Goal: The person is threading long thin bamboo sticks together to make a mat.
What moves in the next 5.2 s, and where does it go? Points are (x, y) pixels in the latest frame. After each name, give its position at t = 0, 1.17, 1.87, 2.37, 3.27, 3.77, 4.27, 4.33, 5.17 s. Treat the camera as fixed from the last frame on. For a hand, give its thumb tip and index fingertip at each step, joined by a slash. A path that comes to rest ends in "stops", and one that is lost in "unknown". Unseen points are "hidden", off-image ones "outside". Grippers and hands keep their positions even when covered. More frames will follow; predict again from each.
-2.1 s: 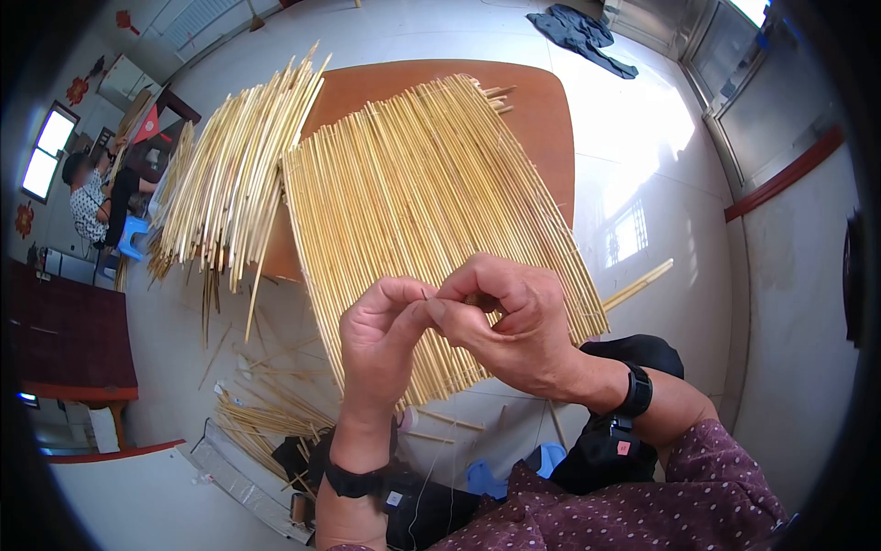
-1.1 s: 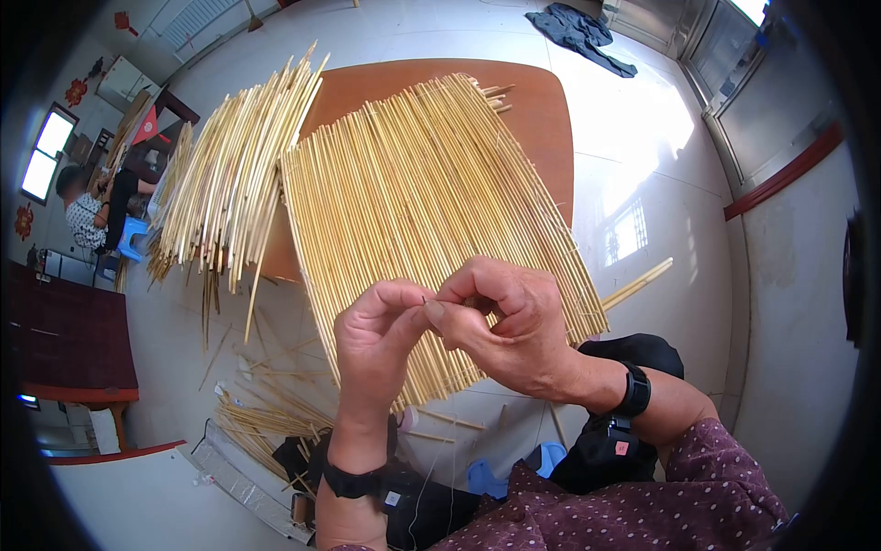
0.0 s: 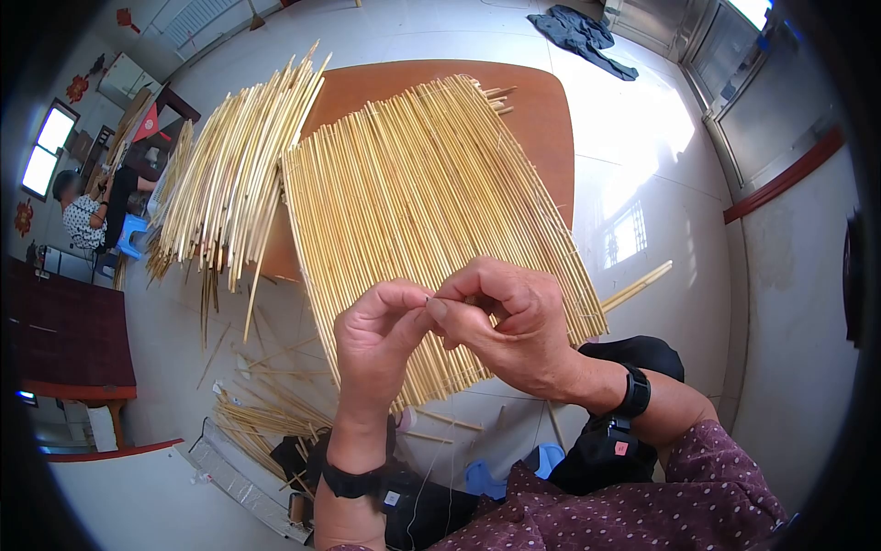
left hand: (428, 311)/(427, 300) (429, 312)/(428, 301) (423, 315)/(422, 302) (422, 319)/(422, 302) (408, 310)/(409, 300) (419, 314)/(421, 309) (417, 311)/(422, 305) (415, 313)/(421, 307) (419, 303)/(423, 304)
right hand: (440, 306)/(447, 307) (440, 308)/(450, 310) (439, 303)/(442, 311) (439, 302)/(442, 310) (434, 314)/(437, 326) (439, 315)/(441, 326) (438, 317)/(436, 324) (437, 317)/(436, 326) (435, 319)/(436, 319)

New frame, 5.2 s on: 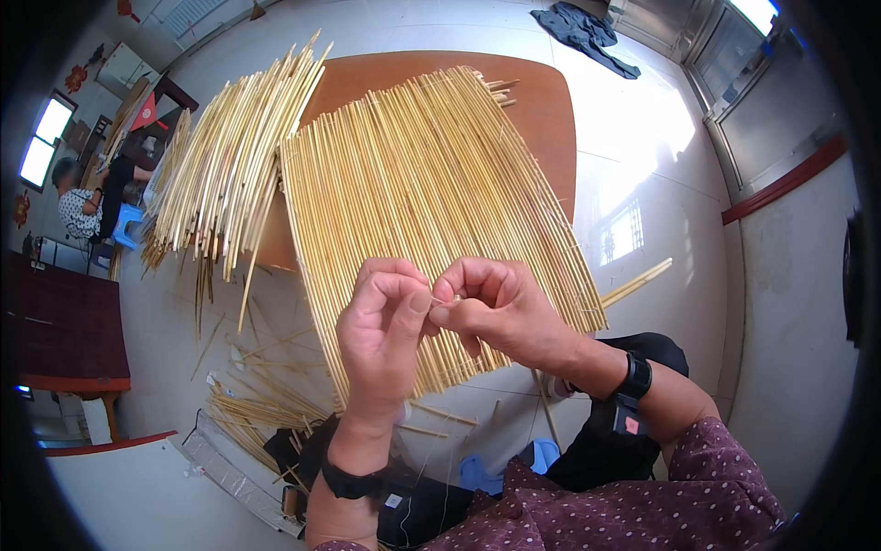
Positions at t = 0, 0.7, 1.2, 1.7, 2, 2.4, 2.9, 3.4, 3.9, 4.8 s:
white thread: (446, 393) (442, 398) (444, 398) (445, 399) (446, 400) (455, 413) (408, 472) (444, 471) (431, 459) (429, 410)
metal sewing needle: (435, 302) (423, 293) (425, 289) (426, 292) (430, 292) (455, 256) hidden hidden hidden (415, 294)
left hand: (422, 292)/(426, 294) (405, 280)/(422, 273) (398, 284)/(412, 265) (414, 295)/(414, 288) (405, 291)/(407, 288) (431, 319)/(440, 322) (465, 455)/(479, 454) (451, 434)/(449, 436) (436, 337)/(435, 349) (411, 312)/(401, 267)
right hand: (437, 309)/(438, 309) (431, 299)/(430, 308) (438, 288)/(436, 304) (439, 293)/(436, 304) (441, 291)/(440, 301) (470, 257)/(465, 264) outside outside outside (430, 288)/(430, 303)

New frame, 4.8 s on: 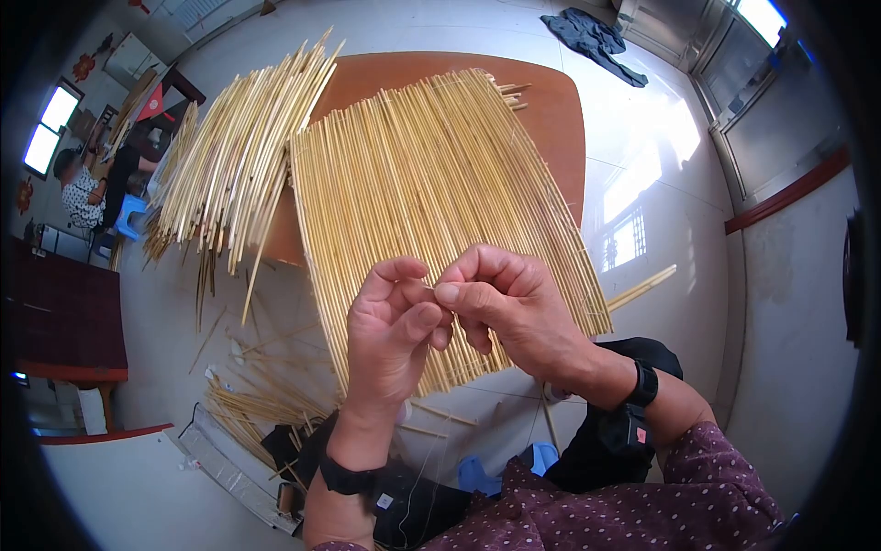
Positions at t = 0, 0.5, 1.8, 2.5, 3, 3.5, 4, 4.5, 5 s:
white thread: (443, 406) (446, 406) (454, 402) (457, 414) (466, 421) stops
metal sewing needle: (432, 289) (432, 297) (447, 282) (443, 280) (450, 282) stops
left hand: (429, 307)/(417, 263) (436, 308)/(420, 283) (448, 304)/(457, 295) (439, 292)/(450, 288) (446, 294)/(455, 284) stops
right hand: (448, 284)/(447, 299) (447, 293)/(447, 308) (458, 280)/(461, 289) (459, 289)/(467, 289) (467, 293)/(477, 293) (472, 289)/(478, 291) (469, 289)/(479, 293) (469, 290)/(477, 294) (463, 289)/(472, 291)

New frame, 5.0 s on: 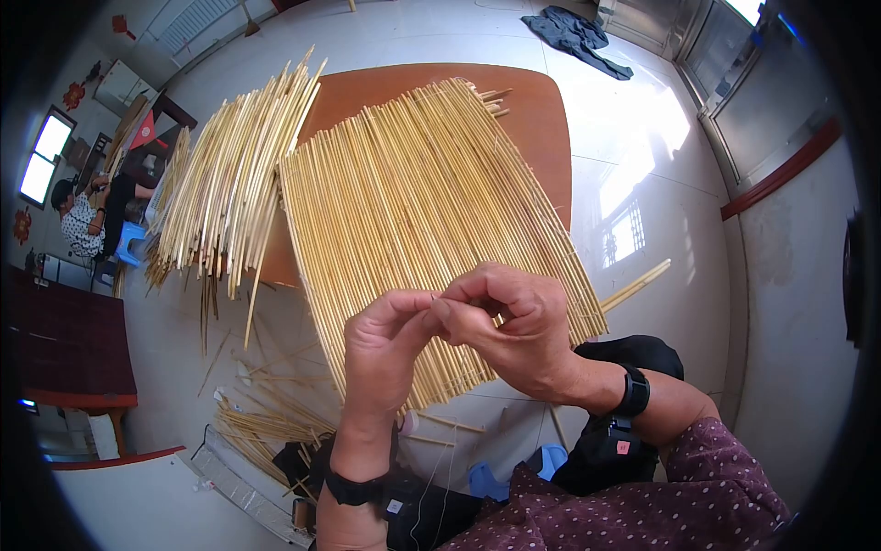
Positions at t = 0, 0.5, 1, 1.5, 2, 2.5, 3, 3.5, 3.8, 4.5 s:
white thread: (453, 434) (453, 434) (447, 424) (446, 427) (447, 417) (449, 418) (440, 425) stops
metal sewing needle: (432, 298) (432, 295) (424, 311) (421, 338) (432, 321) (431, 316) (423, 312) stops
left hand: (434, 309)/(442, 298) (433, 310)/(440, 297) (413, 314)/(417, 293) (401, 300)/(407, 298) (422, 326)/(423, 302) (424, 313)/(421, 313) (412, 313)/(415, 305) (392, 312)/(397, 294) (411, 322)/(407, 302) (408, 318)/(412, 316)
right hand: (442, 307)/(451, 308) (443, 301)/(445, 299) (434, 306)/(434, 320) (427, 344)/(429, 343) (437, 331)/(440, 330) (438, 321)/(442, 327) (433, 317)/(435, 326) (427, 311)/(428, 324) (428, 315)/(426, 325) (430, 322)/(428, 331)

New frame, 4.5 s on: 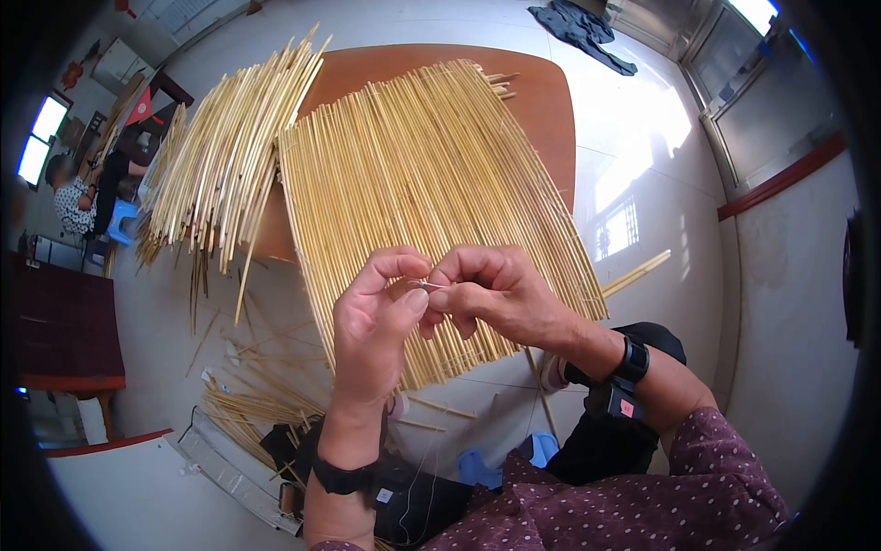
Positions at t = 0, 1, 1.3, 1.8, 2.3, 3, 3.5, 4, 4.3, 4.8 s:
white thread: (443, 406) (448, 406) (443, 407) (444, 409) (446, 408) (445, 410) (447, 411) (448, 412) (449, 412) (512, 299)
metal sewing needle: (427, 285) (427, 288) (429, 284) (438, 280) (428, 282) (429, 286) (429, 291) (427, 294) (447, 299) (564, 311)
left hand: (417, 288)/(421, 285) (418, 282)/(418, 289) (415, 282)/(413, 276) (413, 291)/(413, 281) (416, 285)/(422, 278) (410, 279)/(409, 277) (419, 292)/(420, 278) (421, 285)/(421, 284) (392, 273)/(393, 272) (430, 319)/(431, 324)
right hand: (440, 292)/(436, 302) (438, 290)/(438, 306) (444, 283)/(440, 301) (448, 279)/(444, 292) (438, 288)/(435, 300) (439, 291)/(436, 305) (438, 290)/(439, 302) (439, 293)/(441, 304) (454, 300)/(455, 311) (578, 322)/(556, 303)

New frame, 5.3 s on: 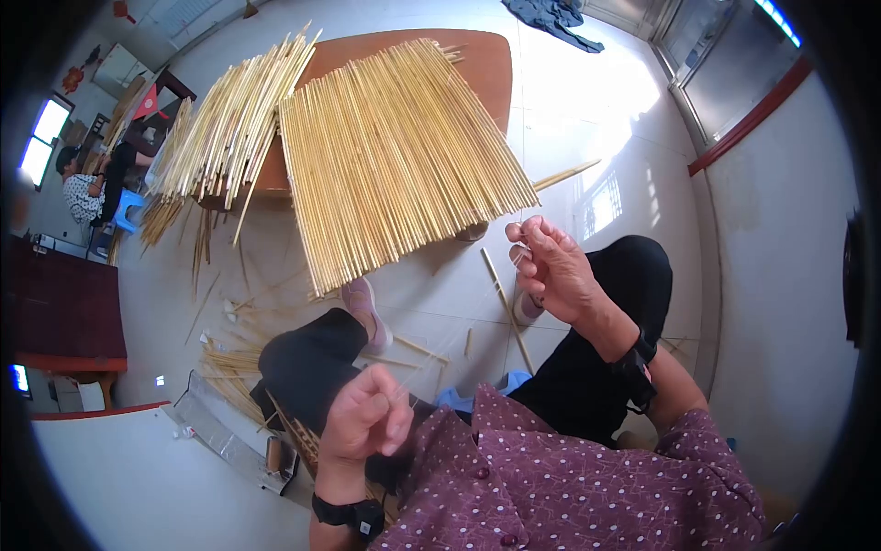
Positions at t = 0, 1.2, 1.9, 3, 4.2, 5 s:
white thread: (518, 253) (454, 363) (497, 393) (490, 349) (543, 331) (583, 333)
metal sewing needle: (522, 216) (666, 227) hidden hidden hidden hidden
left hand: (384, 391)/(388, 403) (285, 436)/(288, 437) (265, 447)/(265, 447) (416, 254)/(421, 248) (498, 333)/(500, 338) (523, 305)/(516, 300)
right hand: (533, 223)/(527, 235) (683, 217)/(679, 221) (720, 272)/(718, 272) (464, 255)/(452, 256) (546, 385)/(536, 373) (563, 406)/(573, 406)

